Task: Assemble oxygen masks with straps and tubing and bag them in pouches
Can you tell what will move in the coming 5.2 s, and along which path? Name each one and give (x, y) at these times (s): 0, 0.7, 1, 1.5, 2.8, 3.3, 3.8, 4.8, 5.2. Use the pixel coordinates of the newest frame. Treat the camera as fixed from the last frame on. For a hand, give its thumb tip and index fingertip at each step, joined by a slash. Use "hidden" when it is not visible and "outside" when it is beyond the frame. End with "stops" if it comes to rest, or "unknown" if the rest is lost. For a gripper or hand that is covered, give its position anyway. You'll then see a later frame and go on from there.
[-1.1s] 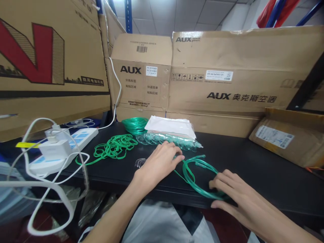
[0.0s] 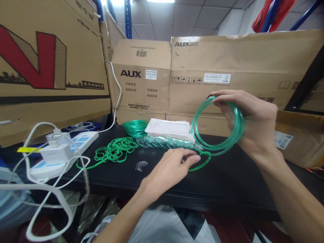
coil of green oxygen tubing: (218, 126) (233, 149) (223, 116) (220, 140) (137, 125) hidden hidden hidden hidden
green elastic strap: (201, 161) (201, 161) (201, 161) (201, 161) (201, 161) (201, 161) (194, 170) (194, 159) (190, 168)
clear green oxygen mask: hidden hidden hidden hidden (170, 162) (170, 162) (192, 156) (196, 153) (200, 153)
left hand: (198, 157)/(199, 157) (192, 157)/(194, 162) (186, 143)/(193, 143) (183, 142)/(196, 141) (134, 114)/(129, 112) (174, 154)/(169, 154) (189, 157)/(190, 151) (195, 157)/(194, 166) (196, 158)/(196, 168)
right hand: (221, 105)/(211, 105) (209, 123)/(204, 122) (224, 93)/(220, 91) (222, 119)/(215, 117) (205, 140)/(202, 132) (190, 150)/(185, 152) (187, 155)/(183, 151) (195, 153)/(190, 148) (197, 146)/(193, 144)

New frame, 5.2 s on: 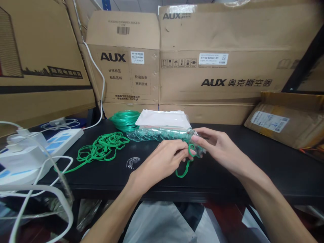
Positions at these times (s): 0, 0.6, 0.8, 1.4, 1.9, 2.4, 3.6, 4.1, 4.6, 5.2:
green elastic strap: (186, 162) (191, 162) (188, 167) (186, 167) (183, 163) (182, 160) (104, 143) hidden hidden hidden
clear green oxygen mask: (196, 144) (205, 137) (198, 145) (194, 148) (222, 127) (211, 162) (212, 149) (190, 153) (184, 142) (185, 147)
left hand: (192, 150)/(192, 161) (193, 150)/(190, 152) (190, 145)/(190, 148) (187, 147)/(184, 153) (183, 151)/(180, 156) (180, 154)/(182, 146) (119, 127)/(119, 131) (188, 146)/(186, 154) (185, 136)/(187, 148) (185, 142)/(191, 140)
right hand: (192, 137)/(188, 134) (201, 134)/(195, 129) (193, 145)/(186, 134) (191, 152)/(182, 135) (214, 122)/(218, 118) (203, 166)/(195, 159) (204, 145)/(199, 142) (183, 158)/(178, 145) (187, 142)/(182, 134) (188, 145)/(183, 136)

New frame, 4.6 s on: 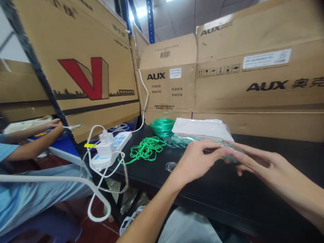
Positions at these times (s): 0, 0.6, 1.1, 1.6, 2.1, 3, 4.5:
clear green oxygen mask: (230, 154) (231, 160) (233, 157) (233, 159) (236, 160) (248, 171) (241, 170)
metal nose clip: hidden (230, 157) (230, 151) (230, 151) (232, 150) (237, 163) (225, 163)
left hand: (234, 148)/(235, 161) (232, 154)/(239, 152) (230, 149)/(226, 146) (232, 155)/(231, 158) (234, 156)/(234, 157) (244, 175)/(247, 157) (234, 175)/(233, 164)
right hand: (235, 155)/(226, 145) (236, 158)/(226, 147) (233, 153)/(223, 147) (232, 156)/(220, 150) (234, 156)/(223, 151) (240, 160)/(242, 176) (234, 172)/(233, 165)

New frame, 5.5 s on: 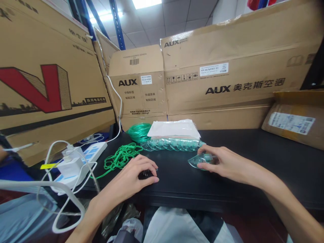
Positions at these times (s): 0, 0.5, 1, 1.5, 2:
clear green oxygen mask: (201, 161) (205, 163) (223, 160) (209, 139) (200, 143)
left hand: (159, 180)/(155, 179) (151, 177)/(149, 175) (188, 145)/(188, 142) (191, 143)/(191, 139) (190, 143)/(191, 139)
right hand: (199, 165)/(198, 158) (205, 168)/(202, 160) (222, 163)/(219, 157) (210, 142)/(209, 138) (203, 141)/(198, 137)

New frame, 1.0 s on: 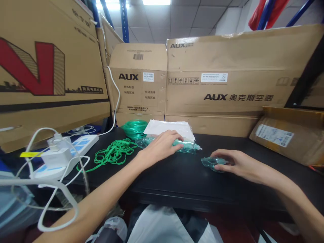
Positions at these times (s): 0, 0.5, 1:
clear green oxygen mask: (214, 163) (203, 143) (195, 146)
right hand: (214, 166)/(210, 160) (204, 145)/(203, 141) (198, 144)/(193, 140)

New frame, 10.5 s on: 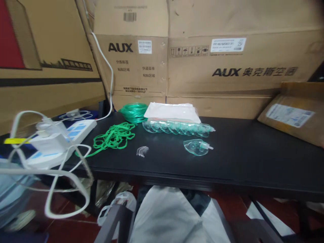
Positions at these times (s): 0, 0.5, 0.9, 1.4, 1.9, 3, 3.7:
metal nose clip: hidden hidden hidden hidden hidden (166, 149) (181, 139)

